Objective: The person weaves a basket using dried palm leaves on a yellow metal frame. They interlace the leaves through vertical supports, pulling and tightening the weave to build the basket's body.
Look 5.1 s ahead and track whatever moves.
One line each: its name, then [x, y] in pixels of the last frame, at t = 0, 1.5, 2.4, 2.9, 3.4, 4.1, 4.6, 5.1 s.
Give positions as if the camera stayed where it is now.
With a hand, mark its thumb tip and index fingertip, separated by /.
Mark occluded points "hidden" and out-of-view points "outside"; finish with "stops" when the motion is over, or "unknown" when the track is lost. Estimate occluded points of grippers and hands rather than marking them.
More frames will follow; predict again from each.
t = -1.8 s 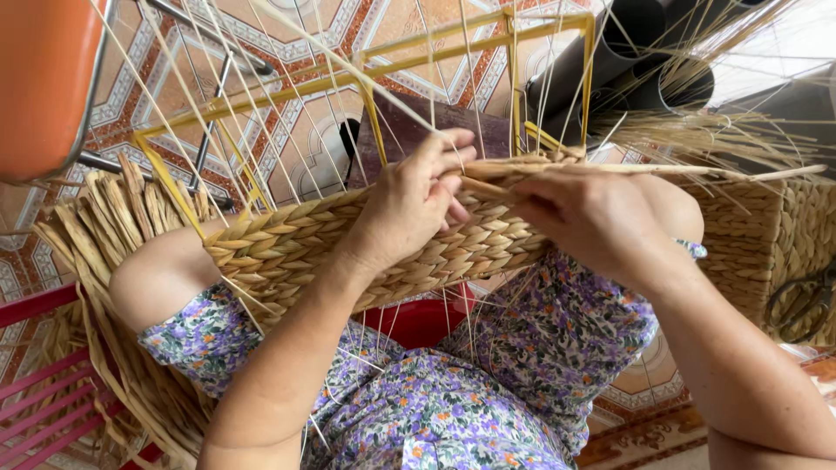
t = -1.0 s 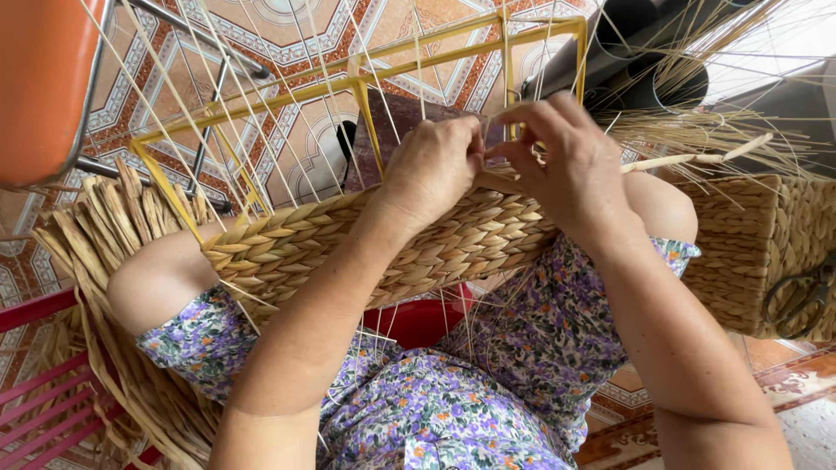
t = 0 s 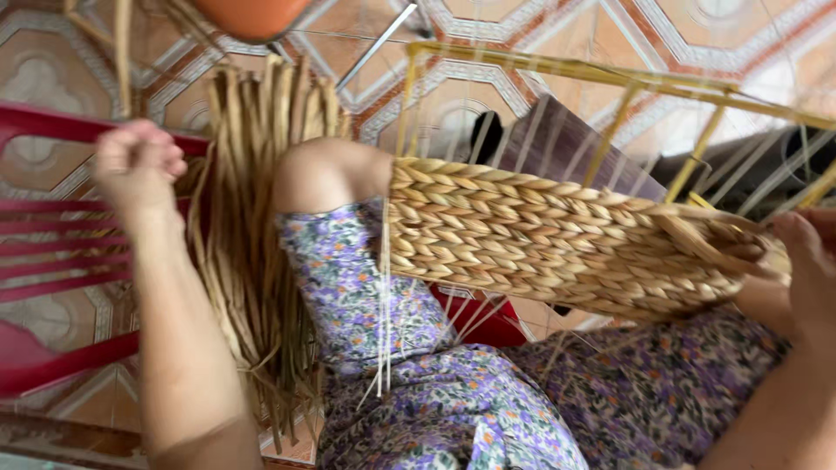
woven basket on yellow metal frame: [562, 228] [590, 241] [576, 244] [567, 246] [592, 243] [555, 238] [561, 235] [596, 236]
pale dried palm leaf strand: [731, 261] outside outside outside outside [791, 306] [743, 286] outside
long bent dried palm leaf strand: [124, 59] hidden outside outside outside outside outside outside
left hand: [159, 123]/[144, 117] [642, 254]/[648, 239] [675, 249]/[700, 232] [682, 226]/[682, 210] [695, 226]/[687, 221] [715, 231]/[707, 228] [724, 202]/[724, 186] [750, 247]/[746, 240]
right hand: [784, 225]/[778, 229] outside [702, 246]/[706, 219] [695, 276]/[733, 265] [784, 277]/[783, 255] outside [782, 271]/[805, 274] [813, 257]/[815, 247]

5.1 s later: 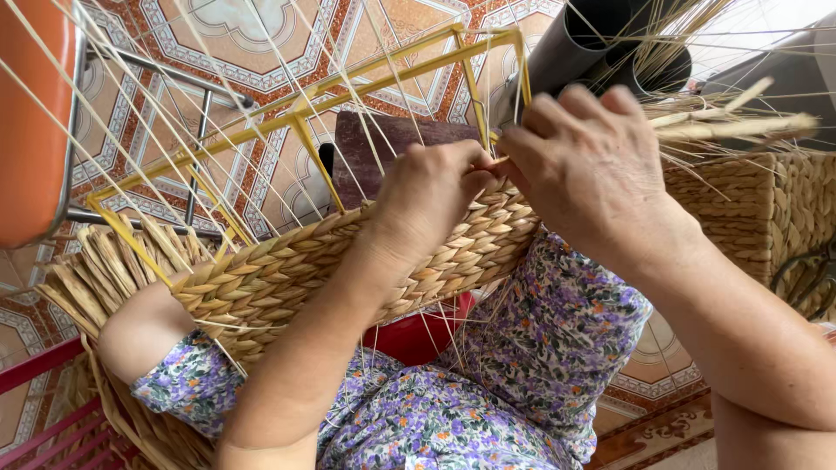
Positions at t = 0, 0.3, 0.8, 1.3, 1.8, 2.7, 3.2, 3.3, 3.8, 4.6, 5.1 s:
woven basket on yellow metal frame: [355, 251] [356, 249] [346, 254] [351, 247] [352, 251] [351, 254] [347, 252] [350, 251] [368, 237] [380, 230] [379, 232]
pale dried palm leaf strand: [692, 131] [679, 158] [550, 197] [585, 200] [521, 192] [584, 182] [582, 179] [583, 181] [603, 183] [556, 176] [593, 177]
long bent dried palm leaf strand: [692, 115] [636, 47] [651, 42] [539, 166] [542, 164] [543, 147] [550, 162] [572, 159] [536, 128] [503, 82] [509, 77]
left hand: [490, 169]/[488, 164] [457, 173]/[456, 162] [465, 164]/[463, 168] [478, 146]/[488, 152] [489, 165]/[489, 136] [503, 154]/[505, 152] [473, 138]/[472, 132] [490, 151]/[485, 135] [534, 159]/[520, 155] [501, 158]/[489, 153] [509, 152]/[510, 124]
right hand: [507, 161]/[512, 148] [505, 149]/[503, 150] [634, 105]/[605, 122] [564, 171]/[557, 170] [560, 207]/[555, 197] [550, 121]/[553, 107] [581, 149]/[589, 141] [574, 183]/[571, 170] [552, 88]/[584, 73] [536, 170]/[520, 167] [520, 151]/[502, 144]

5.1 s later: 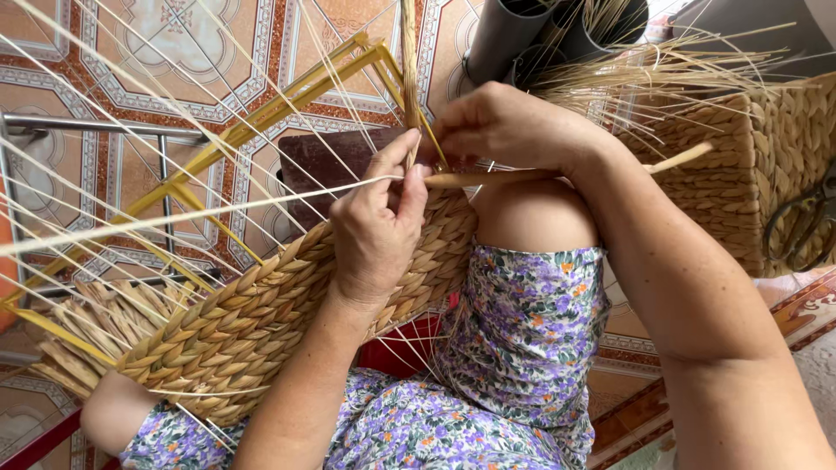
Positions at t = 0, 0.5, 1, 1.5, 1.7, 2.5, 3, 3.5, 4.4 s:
woven basket on yellow metal frame: [303, 277] [304, 278] [297, 273] [297, 274] [294, 278] [309, 272] [303, 268] [296, 265] [269, 290]
pale dried palm leaf strand: [509, 176] [478, 187] [491, 177] [565, 152] stops
long bent dried palm leaf strand: [410, 72] [410, 71] [365, 48] [410, 44] outside [676, 154] [576, 107] stops
thin pale reed stick: hidden hidden hidden hidden hidden hidden hidden [689, 26] [395, 290]
left hand: [419, 163]/[411, 132] [415, 169]/[406, 133] [432, 143]/[435, 148] [401, 128]/[415, 133] [400, 148]/[406, 136] [375, 221]/[380, 200] [340, 251]/[347, 235] [324, 256]/[332, 239] [179, 408]/[210, 363]
right hand: [445, 149]/[427, 143] [466, 180]/[452, 169] [441, 124]/[420, 113] [484, 64]/[476, 81] [586, 17]/[579, 20] [809, 140]/[802, 128] [687, 39]/[688, 22] outside [428, 222]/[393, 214]

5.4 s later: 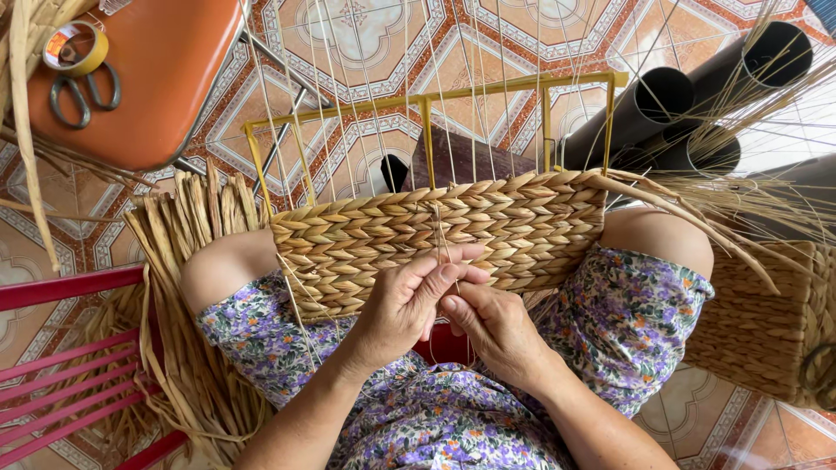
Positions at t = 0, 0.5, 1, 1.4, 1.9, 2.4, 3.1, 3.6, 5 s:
woven basket on yellow metal frame: [438, 228] [438, 228] [438, 228] [420, 218] [417, 224] [420, 226] [424, 225] stops
pale dried palm leaf strand: [686, 215] [686, 215] [686, 215] [686, 215] [686, 215] [686, 215] [686, 215] [632, 184] [586, 192]
long bent dried palm leaf strand: [686, 202] [686, 202] [686, 202] [686, 202] [702, 158] [714, 149] [733, 135] [735, 189] [487, 213]
thin pale reed stick: [439, 248] [420, 239] [489, 210] [749, 198] [730, 190] hidden hidden hidden hidden
left hand: [448, 269]/[473, 253] [350, 201]/[385, 217] [420, 169]/[457, 170] [611, 177]/[601, 175] [611, 151]/[599, 156] [648, 167]/[693, 129] [620, 177]/[619, 160] [625, 169]/[618, 159] [557, 215]/[575, 206]
right hand: [450, 301]/[449, 311] [475, 279]/[471, 282] [590, 238]/[581, 237] outside outside [637, 165]/[627, 169] [667, 170]/[669, 167] [649, 189]/[648, 179] [585, 165]/[574, 143]

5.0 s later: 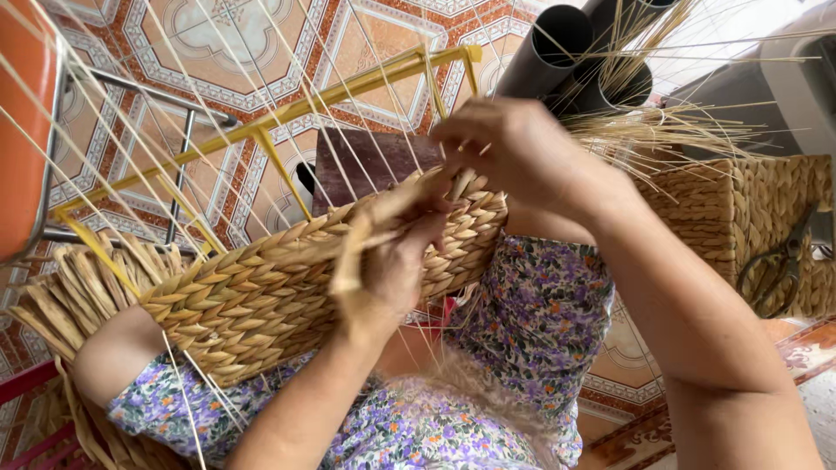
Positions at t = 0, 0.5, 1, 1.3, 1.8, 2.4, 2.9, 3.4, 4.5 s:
woven basket on yellow metal frame: [320, 255] [323, 257] [319, 255] [318, 257] [328, 259] [372, 237] [392, 230] [366, 240] [280, 291]
pale dried palm leaf strand: [451, 189] [443, 272] [395, 238] [452, 224] [413, 244] [429, 259] [429, 259] [429, 259] hidden
long bent dried palm leaf strand: [359, 235] [292, 186] [301, 206] [366, 273] [252, 240] [181, 332] [181, 332] [181, 332] hidden
long brown dried palm leaf strand: hidden hidden hidden hidden hidden outside [125, 448] [72, 355] [142, 333]
left hand: [427, 221]/[441, 208] [443, 191]/[451, 175] [400, 125]/[442, 139] [418, 182]/[403, 142] [313, 308]/[308, 288] [54, 393]/[51, 386] [109, 347]/[106, 351] [62, 349]/[55, 348] [420, 262]/[413, 209]
right hand: [447, 158]/[429, 138] [465, 142]/[472, 133] [466, 130]/[471, 121] [457, 144]/[460, 142] [472, 145]/[469, 128] [494, 170]/[489, 169] [515, 154]/[507, 159] [484, 165]/[475, 168] [439, 236]/[446, 234]

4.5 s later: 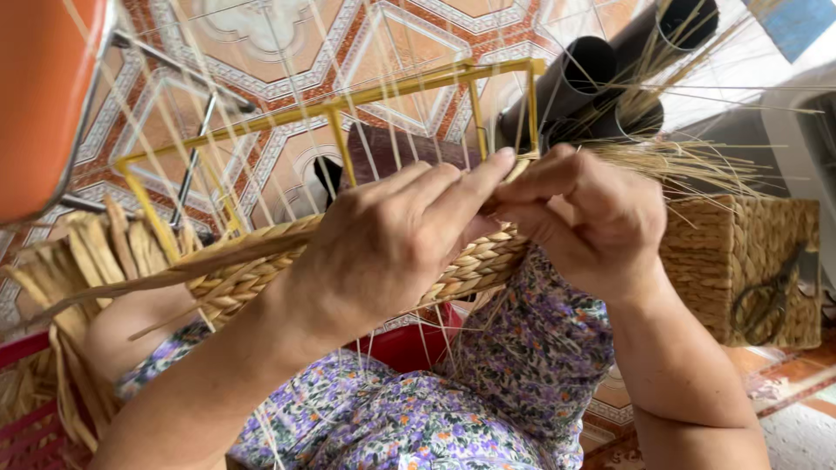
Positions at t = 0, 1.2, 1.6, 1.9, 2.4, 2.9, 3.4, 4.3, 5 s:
woven basket on yellow metal frame: [353, 238] [361, 242] [355, 238] [364, 242] [351, 258] [361, 245] stops
pale dried palm leaf strand: hidden [495, 301] [483, 230] [474, 172] [491, 114] [349, 184] hidden hidden hidden
long brown dried palm leaf strand: [222, 258] [274, 282] [283, 288] [260, 303] [225, 342] [258, 343] [247, 263] [256, 158] [246, 274]
left hand: [495, 219]/[502, 166] [517, 172]/[503, 166] [486, 216]/[490, 176] [446, 186]/[451, 181] [483, 152]/[496, 156] [432, 172]/[431, 160] [444, 189]/[454, 174] [492, 165]/[472, 130] [428, 200]/[425, 176]
right hand: [511, 200]/[522, 196] [534, 202]/[535, 192] [512, 136]/[517, 136] [516, 176]/[508, 153] [511, 155]/[511, 148] [497, 163]/[492, 151] [503, 164]/[493, 149] [477, 161]/[465, 157] [479, 159]/[468, 142]

